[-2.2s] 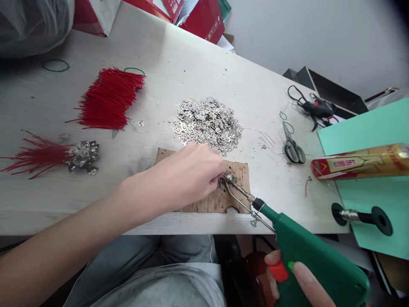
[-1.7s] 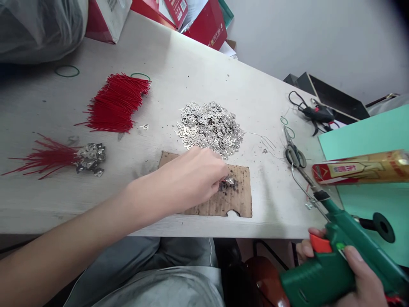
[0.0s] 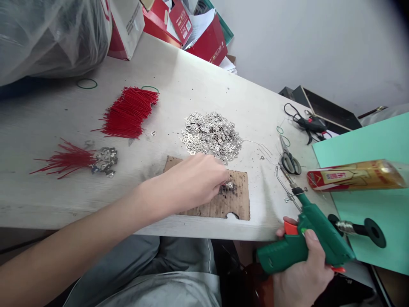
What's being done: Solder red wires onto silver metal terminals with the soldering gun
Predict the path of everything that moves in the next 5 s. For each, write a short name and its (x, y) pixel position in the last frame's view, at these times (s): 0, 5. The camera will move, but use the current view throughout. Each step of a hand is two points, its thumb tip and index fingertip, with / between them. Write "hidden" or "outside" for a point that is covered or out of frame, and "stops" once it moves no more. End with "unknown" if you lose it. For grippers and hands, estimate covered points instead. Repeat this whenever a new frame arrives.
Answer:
left hand: (212, 181)/(213, 190) (113, 140)/(122, 145)

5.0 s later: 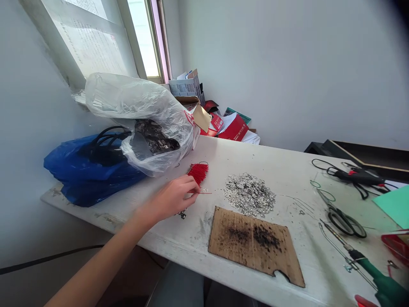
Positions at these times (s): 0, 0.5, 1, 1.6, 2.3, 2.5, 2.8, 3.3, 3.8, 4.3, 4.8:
green soldering gun: hidden hidden outside outside outside outside outside outside (383, 213) (299, 175) (297, 175)
short red wire: (203, 193) (230, 218) (231, 222) (233, 229) (233, 229) (233, 228) (233, 228) (227, 226) stops
left hand: (194, 193)/(197, 195) (224, 219)/(225, 221) (221, 216)/(224, 221) (227, 221)/(222, 225) (223, 221)/(221, 224) (223, 221)/(221, 224) (222, 221)/(221, 224) (229, 198)/(235, 200) (246, 196)/(249, 194) (249, 198)/(250, 202) (247, 200)/(250, 200)

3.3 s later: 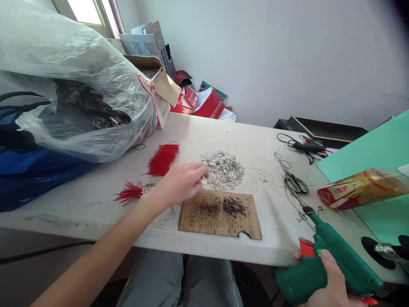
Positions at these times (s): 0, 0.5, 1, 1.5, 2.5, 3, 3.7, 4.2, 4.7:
green soldering gun: (329, 254) (322, 174) (264, 148) (262, 149) (257, 150) stops
left hand: (198, 177)/(205, 179) (216, 173)/(219, 171) (219, 175)/(220, 179) (217, 178)/(220, 177) (220, 184)/(221, 178) (218, 184)/(220, 182) (216, 178)/(216, 179) (223, 183)/(222, 185) (228, 186)/(228, 184)
right hand: (318, 250)/(328, 250) (322, 169)/(318, 168) (265, 141)/(260, 146) (262, 142)/(258, 147) (255, 143)/(251, 150) stops

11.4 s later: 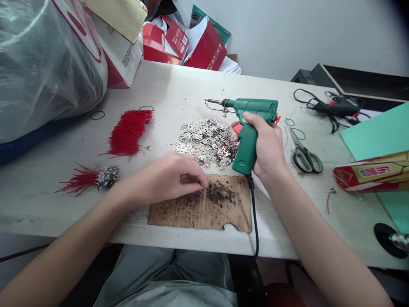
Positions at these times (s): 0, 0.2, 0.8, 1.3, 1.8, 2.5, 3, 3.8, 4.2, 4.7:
small silver metal terminal: (205, 188) (205, 188) (205, 188) (205, 188) (205, 187) (199, 192) (199, 195) (203, 191) stops
left hand: (203, 187)/(207, 190) (202, 187)/(207, 190) (203, 187)/(207, 190) (203, 187)/(207, 190) (204, 186)/(207, 189) (199, 189)/(201, 193) (198, 191)/(202, 197) (201, 189)/(204, 193) (201, 190)/(203, 194) (201, 190)/(202, 191)

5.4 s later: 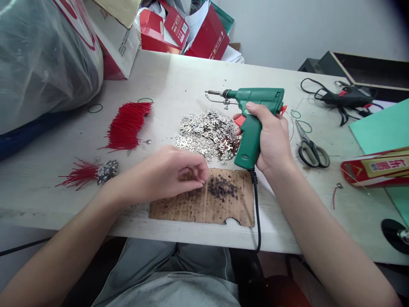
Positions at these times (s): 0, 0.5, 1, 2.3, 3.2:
small silver metal terminal: (203, 182) (202, 182) (183, 187) stops
left hand: (200, 182)/(202, 185) (199, 183)/(200, 184) (179, 186)/(180, 184) (175, 185)/(174, 188) (175, 185)/(171, 187)

